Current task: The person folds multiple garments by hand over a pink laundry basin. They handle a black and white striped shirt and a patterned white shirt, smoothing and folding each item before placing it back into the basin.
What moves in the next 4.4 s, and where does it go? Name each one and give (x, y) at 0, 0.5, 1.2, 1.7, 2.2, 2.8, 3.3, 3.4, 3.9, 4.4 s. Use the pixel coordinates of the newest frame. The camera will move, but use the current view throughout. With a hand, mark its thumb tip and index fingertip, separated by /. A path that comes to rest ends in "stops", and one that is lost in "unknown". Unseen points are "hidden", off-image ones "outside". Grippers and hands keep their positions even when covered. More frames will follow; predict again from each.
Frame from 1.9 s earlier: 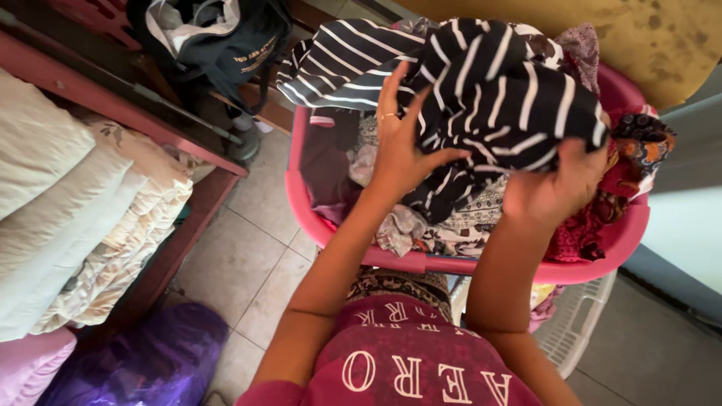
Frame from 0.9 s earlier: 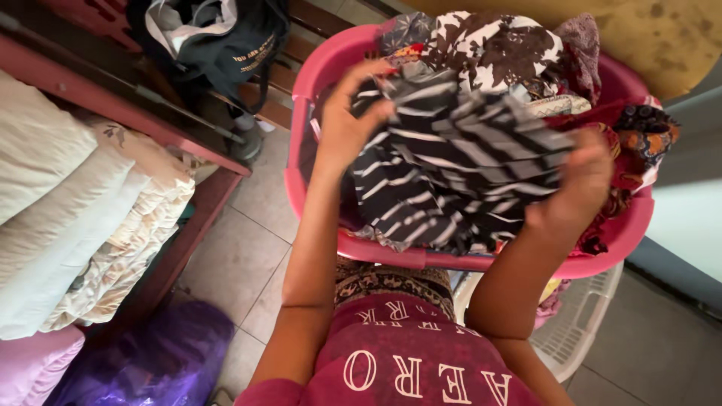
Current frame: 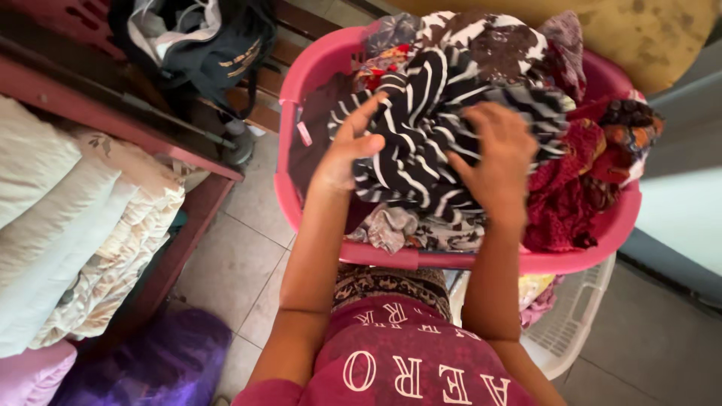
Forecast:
black and white striped shirt: (440, 130) (459, 134) (442, 140) (408, 139) (462, 136) (446, 141) (527, 147) (518, 156) (446, 125) (495, 101)
left hand: (376, 144)/(387, 99) (438, 166)/(434, 115) (401, 105)/(393, 85) (373, 47)/(397, 59) (408, 110)/(394, 95) (386, 81)/(410, 71) (413, 121)/(418, 89) (381, 116)/(401, 86) (356, 80)/(357, 12) (345, 71)/(346, 39)
right hand: (460, 159)/(476, 128) (582, 77)/(573, 65) (446, 161)/(444, 144) (420, 158)/(452, 121) (592, 106)/(584, 79) (442, 182)/(478, 140) (529, 153)/(551, 141) (511, 165)/(540, 142) (538, 89)/(556, 67) (665, 77)/(678, 55)

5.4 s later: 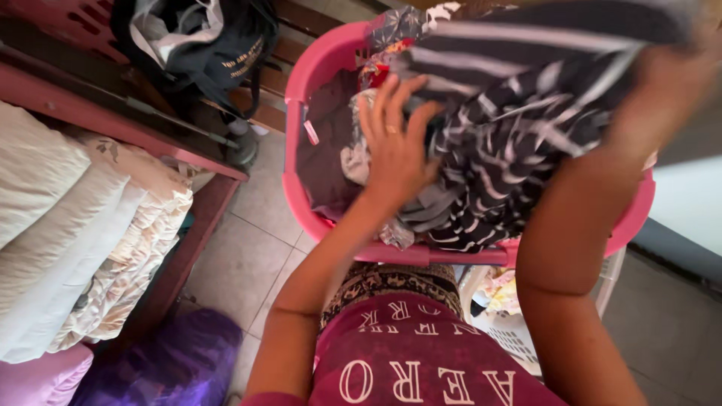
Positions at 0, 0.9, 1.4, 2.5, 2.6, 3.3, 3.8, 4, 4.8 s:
black and white striped shirt: (519, 124) (478, 129) (462, 125) (423, 74) (417, 85) (471, 70) (434, 109) (435, 121) (405, 123)
left hand: (441, 145)/(433, 98) (408, 105)/(426, 78) (360, 14)/(378, 13) outside outside (352, 45)/(334, 10) (446, 99)/(443, 74) (404, 68)/(404, 43) (362, 160)/(382, 114)
right hand: (615, 48)/(635, 9) (585, 67)/(656, 28) (447, 89)/(445, 95) (448, 100)/(457, 65) (454, 100)/(455, 64) outside (587, 49)/(631, 21) (555, 61)/outside (495, 80)/(523, 41)

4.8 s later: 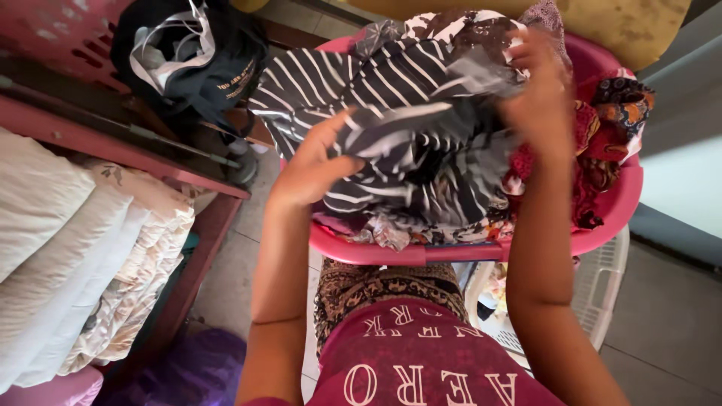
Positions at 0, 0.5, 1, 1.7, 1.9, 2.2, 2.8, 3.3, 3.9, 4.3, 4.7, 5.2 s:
black and white striped shirt: (400, 130) (436, 174) (524, 208) (709, 303) (521, 291) stops
patterned white shirt: (460, 225) (460, 225) (460, 225) (460, 225) (460, 225) (460, 225) (520, 168) (426, 85) (414, 64) (371, 63) (310, 92) (401, 64)
left hand: (361, 165)/(378, 122) (404, 184)/(407, 141) (522, 247)/(507, 191) (565, 325)/(587, 289) (569, 314)/(606, 293) (572, 221)/(601, 203) (456, 179)/(448, 111) (366, 37)/outside (421, 130)/(410, 59) (316, 31)/outside (254, 90)/(209, 42) (371, 77)/(377, 63)
right hand: (485, 87)/(508, 50) (536, 174)/(534, 144) (546, 266)/(568, 247) (619, 318)/(681, 324) (618, 297)/(671, 296) (617, 222)/(646, 209) (492, 139)/(490, 138) (441, 115)/(472, 75) (431, 61)/(437, 30) (382, 156)/(411, 75) (389, 84)/(388, 59) (428, 85)/(423, 46)

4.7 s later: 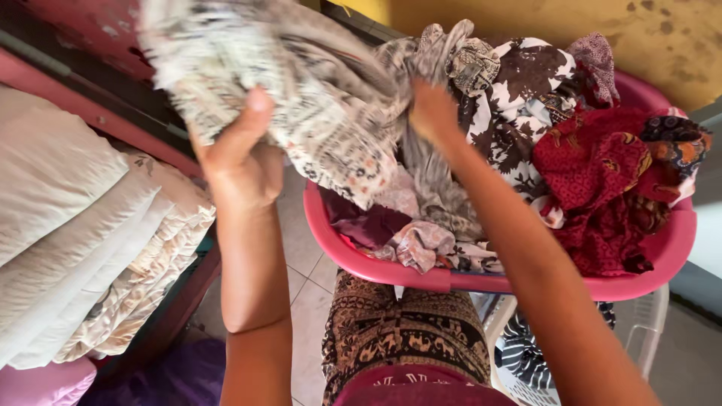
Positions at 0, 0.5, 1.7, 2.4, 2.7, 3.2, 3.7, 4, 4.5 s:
patterned white shirt: (322, 101) (423, 79) (422, 112) (443, 117) (435, 116) (446, 118) (425, 111) (462, 107) (458, 113)
left hand: (261, 95)/(221, 42) (389, 94)/(397, 81) (382, 87)/(395, 75) (402, 109)/(412, 94) (400, 128)/(413, 96) (425, 116)/(427, 107) (377, 88)/(402, 81) (399, 75)/(370, 57) (415, 87)/(423, 109)
right hand: (408, 105)/(409, 79) (449, 108)/(446, 68) (451, 122)/(476, 86) (497, 112)/(497, 71) (429, 144)/(429, 115) (492, 112)/(506, 83) (433, 131)/(435, 126) (593, 43)/(575, 35) (527, 53)/(541, 53)

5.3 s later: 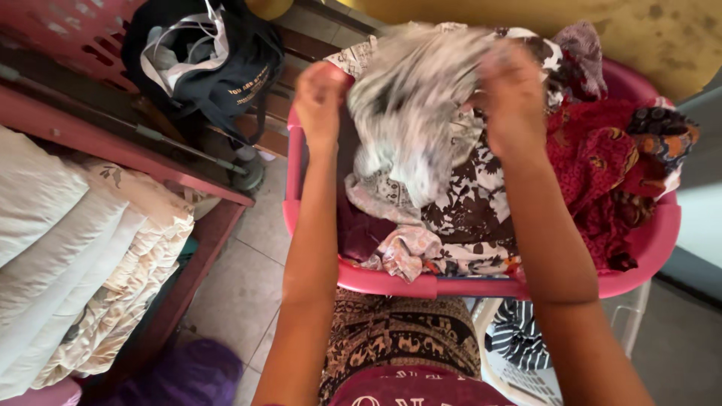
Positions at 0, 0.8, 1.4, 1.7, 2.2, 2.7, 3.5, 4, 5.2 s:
patterned white shirt: (417, 101) (405, 130) (448, 122) (441, 125) (437, 125) (414, 141) (444, 121) (421, 139) (435, 135)
left hand: (339, 76)/(327, 64) (319, 99)/(336, 89) (416, 127)/(398, 91) (380, 97)/(394, 95) (346, 89)/(353, 57) (377, 76)/(385, 58) (335, 100)/(337, 73) (390, 99)/(403, 99) (398, 127)/(390, 85)
right hand: (485, 57)/(479, 62) (521, 106)/(547, 62) (504, 90)/(488, 68) (506, 66)/(542, 43) (513, 91)/(503, 68) (434, 112)/(427, 122) (610, 66)/(621, 76) (471, 95)/(471, 92) (488, 97)/(474, 82)

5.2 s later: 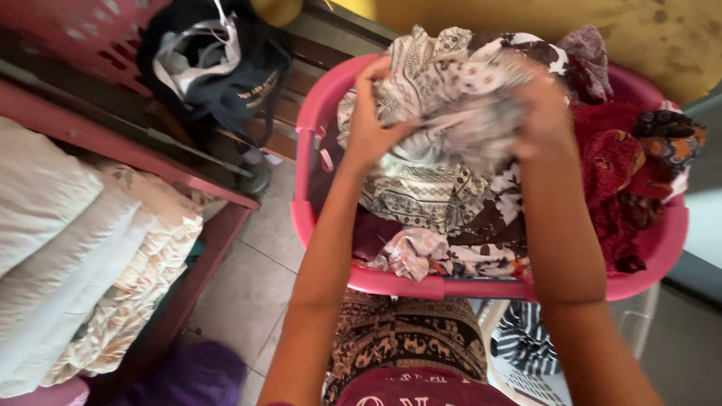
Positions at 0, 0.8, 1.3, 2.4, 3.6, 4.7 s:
patterned white shirt: (438, 130) (457, 125) (469, 110) (462, 110) (479, 111) (467, 127)
left hand: (400, 121)/(392, 78) (421, 144)/(405, 96) (335, 79)/(343, 73) (374, 95)/(381, 95) (364, 92)/(382, 77) (428, 144)/(433, 130)
right hand: (493, 91)/(479, 75) (549, 49)/(540, 47) unknown

